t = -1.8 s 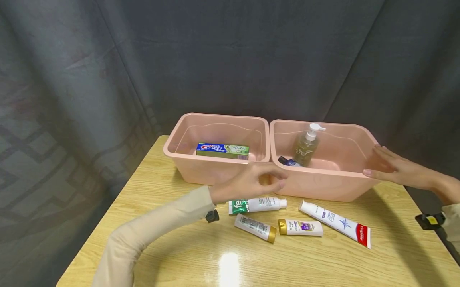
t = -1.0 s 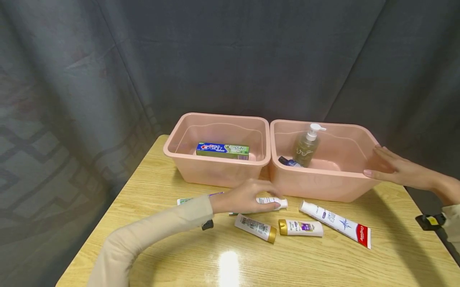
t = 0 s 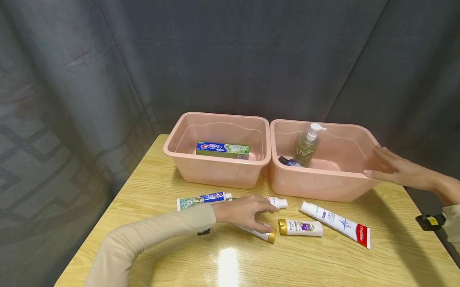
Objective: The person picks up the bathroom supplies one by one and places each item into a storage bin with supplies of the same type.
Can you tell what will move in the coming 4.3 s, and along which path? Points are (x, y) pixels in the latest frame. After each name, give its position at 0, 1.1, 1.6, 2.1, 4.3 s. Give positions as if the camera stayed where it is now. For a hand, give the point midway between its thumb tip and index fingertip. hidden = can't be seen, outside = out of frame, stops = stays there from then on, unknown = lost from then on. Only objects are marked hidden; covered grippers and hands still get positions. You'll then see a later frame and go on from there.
small white bottle with gold cap and gray label: (257, 232) (259, 228) (258, 229) (258, 228) (274, 210)
left hand: (279, 223) (272, 233) (269, 236) (269, 236) (285, 215)

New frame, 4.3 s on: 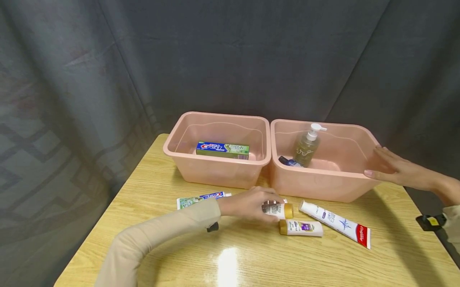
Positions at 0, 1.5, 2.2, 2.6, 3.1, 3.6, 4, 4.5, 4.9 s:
small white bottle with gold cap and gray label: (274, 210) (291, 193) (301, 185) (302, 184) (304, 180) (307, 176) (310, 171) (313, 162) (314, 156)
left hand: (285, 215) (301, 194) (309, 186) (313, 180) (313, 174) (315, 168) (319, 164) (322, 154) (322, 147)

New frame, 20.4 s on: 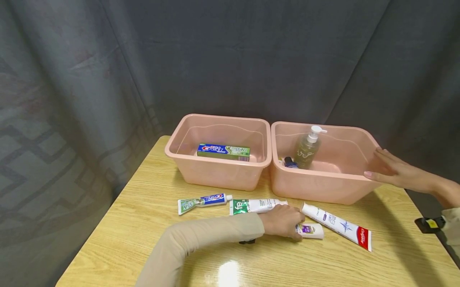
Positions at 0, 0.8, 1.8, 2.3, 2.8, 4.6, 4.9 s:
small white bottle with gold cap and purple label: (303, 230) (302, 229) (308, 215) (312, 208) (316, 205) (326, 183) (328, 178)
left hand: (303, 237) (301, 236) (314, 221) (317, 212) (321, 208) (330, 185) (330, 180)

